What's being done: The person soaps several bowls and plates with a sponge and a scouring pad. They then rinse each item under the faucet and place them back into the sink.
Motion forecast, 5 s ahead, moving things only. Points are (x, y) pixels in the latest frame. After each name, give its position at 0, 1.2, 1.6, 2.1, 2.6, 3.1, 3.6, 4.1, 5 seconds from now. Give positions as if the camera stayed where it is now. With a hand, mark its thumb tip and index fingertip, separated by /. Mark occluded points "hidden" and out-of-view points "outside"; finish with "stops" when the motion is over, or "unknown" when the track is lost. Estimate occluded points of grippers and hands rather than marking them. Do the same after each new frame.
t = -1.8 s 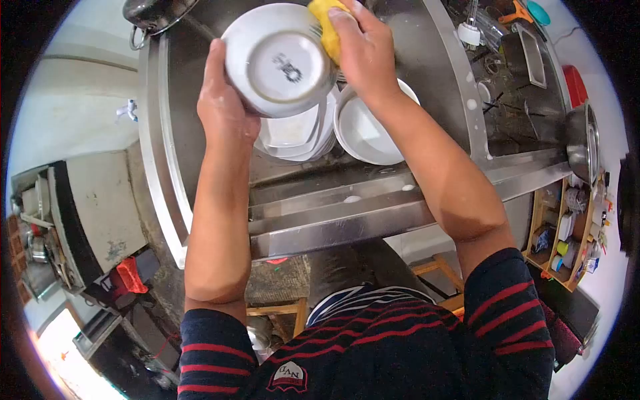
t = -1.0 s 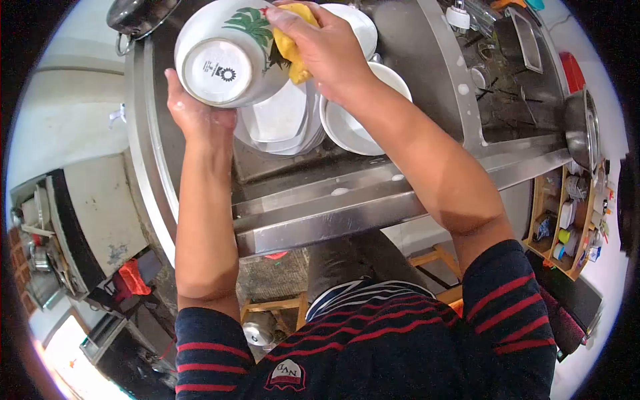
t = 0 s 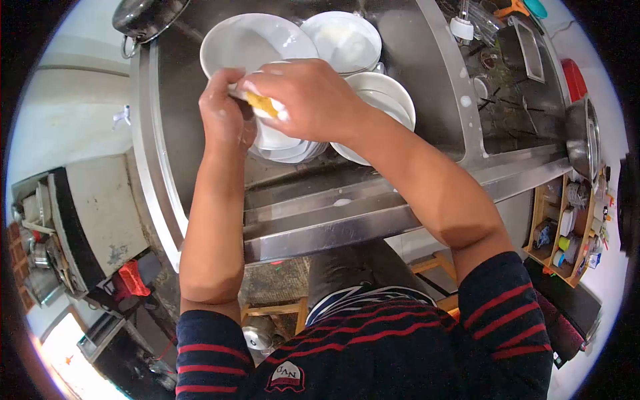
white bowl with rooster pattern: (256, 50) (288, 69) (286, 36) (295, 52) (328, 92) (361, 116) (368, 119) (368, 123) (373, 121)
yellow sponge: (262, 103) (270, 69) (292, 89) (347, 60) (323, 128) (392, 125) (435, 90) outside (266, 47)
flexible faucet spout with white spray head: (461, 28) (461, 28) (461, 28) (461, 28) (461, 28) (461, 28) (461, 28) (461, 28) (391, 25)
left hand: (225, 67)/(243, 65) (242, 46)/(268, 49) (237, 44)/(258, 39) (235, 37)/(261, 38) (300, 64)/(307, 65) (344, 88)/(331, 90) (345, 102)/(326, 104) (344, 114)/(321, 118) (340, 115)/(322, 120)
right hand: (263, 105)/(254, 82) (285, 78)/(270, 53) (274, 75)/(283, 69) (339, 62)/(325, 36) (336, 124)/(354, 121) (516, 130)/(499, 106) (528, 85)/(516, 76) outside outside

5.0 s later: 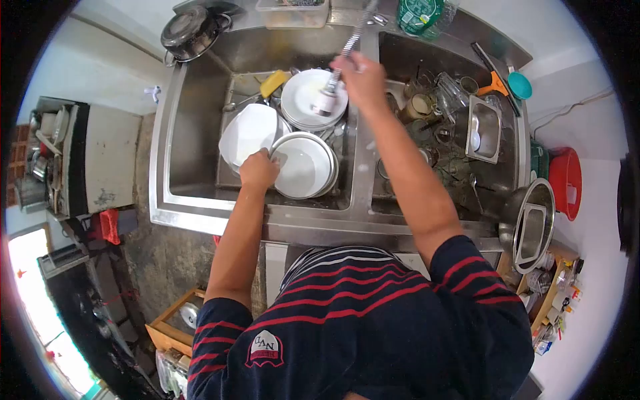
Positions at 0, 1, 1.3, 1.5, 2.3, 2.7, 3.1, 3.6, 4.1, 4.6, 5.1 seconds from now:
white bowl with rooster pattern: (301, 167) (300, 167) (302, 167) (300, 167) (272, 157) (256, 125) (294, 110) (322, 108) (287, 97) (277, 103) (300, 107)
flexible faucet spout with white spray head: (324, 102) (296, 81) stops
left hand: (277, 157)/(266, 158) (277, 159)/(267, 158) (277, 159)/(268, 159) (278, 159)/(268, 158) (250, 151)/(246, 149) (234, 123)/(231, 122) (270, 101)/(270, 100) (314, 99)/(311, 92) (275, 95)/(284, 96) (265, 96)/(272, 99) (293, 77)/(305, 86)
right hand: (339, 58)/(339, 56) (368, 19)/(380, 14) (380, 20)/(381, 19) (382, 15)/(373, 16) (305, 98)/(305, 99) (272, 87)/(272, 93) (309, 98)/(312, 98) (329, 101)/(338, 96) (306, 94)/(311, 94) (276, 107)/(288, 92) (301, 108)/(305, 103)

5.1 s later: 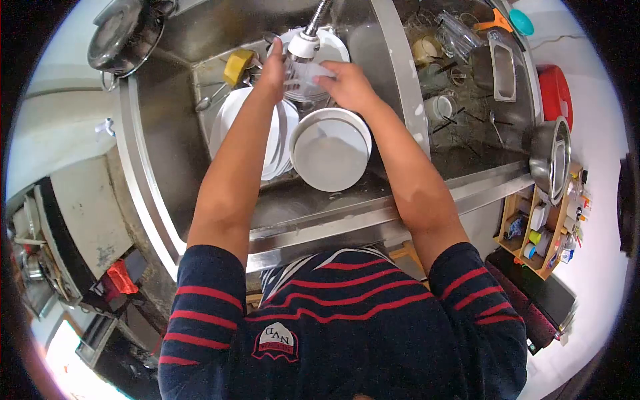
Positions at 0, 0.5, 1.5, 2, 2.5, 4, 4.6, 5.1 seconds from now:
white bowl with rooster pattern: (306, 78) (294, 84) (306, 77) (305, 78) (296, 87) (285, 73) (289, 71) (314, 69)
left hand: (283, 44)/(299, 50) (258, 62)/(274, 61) (282, 51)/(276, 47) (276, 63)/(270, 60) (259, 74)/(272, 72) (252, 66)/(267, 64) (268, 70)/(277, 63) (293, 74)/(299, 66)
right hand: (315, 80)/(315, 72) (314, 58)/(307, 57) (333, 49)/(324, 50) (337, 54)/(326, 56) (318, 58)/(311, 56) (287, 92)/(281, 75) (316, 70)/(320, 58) (336, 72)/(338, 60)

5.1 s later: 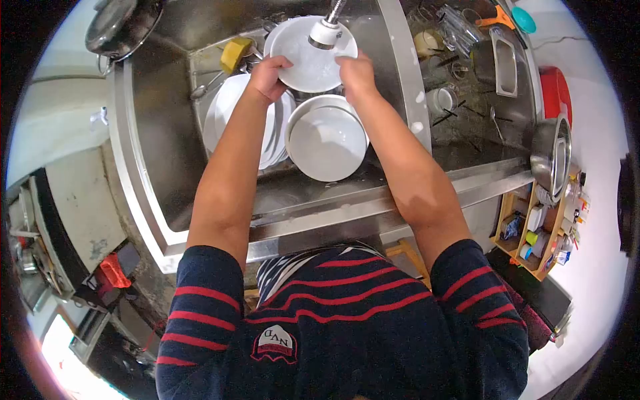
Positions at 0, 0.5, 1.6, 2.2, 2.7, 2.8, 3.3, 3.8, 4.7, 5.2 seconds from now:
white bowl with rooster pattern: (313, 55) (311, 56) (275, 56) (287, 68) (257, 100) (254, 102) (236, 122) (245, 81) (321, 52) (316, 56)
left hand: (291, 59)/(297, 52) (287, 48)/(304, 51) (262, 64)/(249, 36) (258, 66)/(269, 68) (234, 80)/(256, 88) (227, 84)/(252, 96) (206, 114)/(232, 119) (226, 100)/(230, 93) (305, 46)/(306, 42) (308, 42)/(307, 40)
right hand: (335, 58)/(338, 47) (342, 46)/(334, 53) (285, 49)/(291, 50) (320, 60)/(327, 56) (276, 93)/(282, 80) (266, 95)/(274, 89) (254, 132)/(258, 118) (322, 131)/(321, 105) (409, 184)/(415, 172) (417, 190)/(424, 181)

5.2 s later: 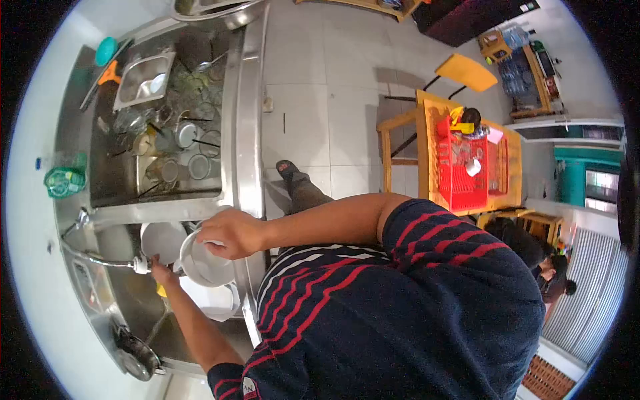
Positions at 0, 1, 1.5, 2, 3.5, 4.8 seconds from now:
white bowl with rooster pattern: (165, 241) (162, 267) (167, 275) (165, 275) (183, 279) (187, 328)
left hand: (154, 251)/(155, 245) (152, 282)/(159, 269) (156, 288)/(164, 275) (154, 285)/(165, 283) (166, 287)/(170, 278) (189, 350)/(191, 331)
right hand: (211, 244)/(204, 239) (200, 255)/(191, 250) (174, 272)/(168, 267) (157, 276)/(160, 270) (159, 265)/(163, 265) (203, 332)/(199, 323)

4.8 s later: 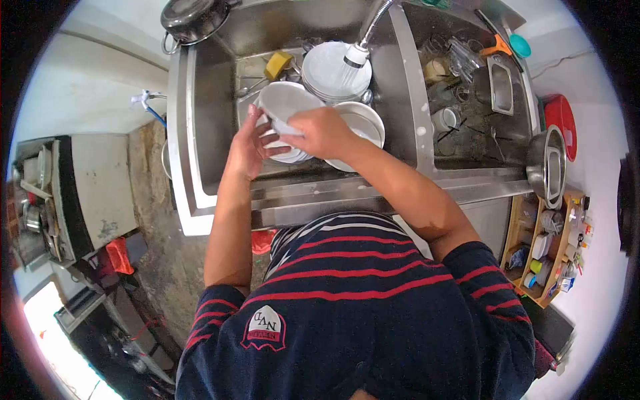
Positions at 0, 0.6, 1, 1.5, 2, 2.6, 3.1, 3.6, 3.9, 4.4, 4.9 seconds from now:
white bowl with rooster pattern: (289, 108) (272, 111) (283, 107) (281, 98) (302, 101) (293, 84) (265, 77) (260, 83) (261, 88) (259, 100) (302, 109)
flexible faucet spout with white spray head: (356, 56) (356, 56) (356, 56) (355, 55) (316, 39) (335, 49) (333, 49) (335, 48) (337, 48) stops
left hand: (254, 106)/(272, 108) (249, 124)/(246, 106) (244, 107)/(254, 99) (251, 89)/(266, 89) (276, 86)/(288, 89) (275, 79)/(278, 78) (257, 95)/(256, 63) (248, 104)/(240, 70) (247, 107)/(244, 74) (244, 119)/(235, 98) (278, 124)/(278, 106)
right hand: (289, 133)/(300, 129) (288, 165)/(275, 141) (264, 153)/(265, 117) (366, 43)/(375, 41) (317, 29)/(317, 30) (335, 39)/(337, 38) (334, 41)/(337, 37) (337, 46)/(345, 37) (337, 55)/(351, 42) (309, 107)/(318, 88) (342, 120)/(340, 124)

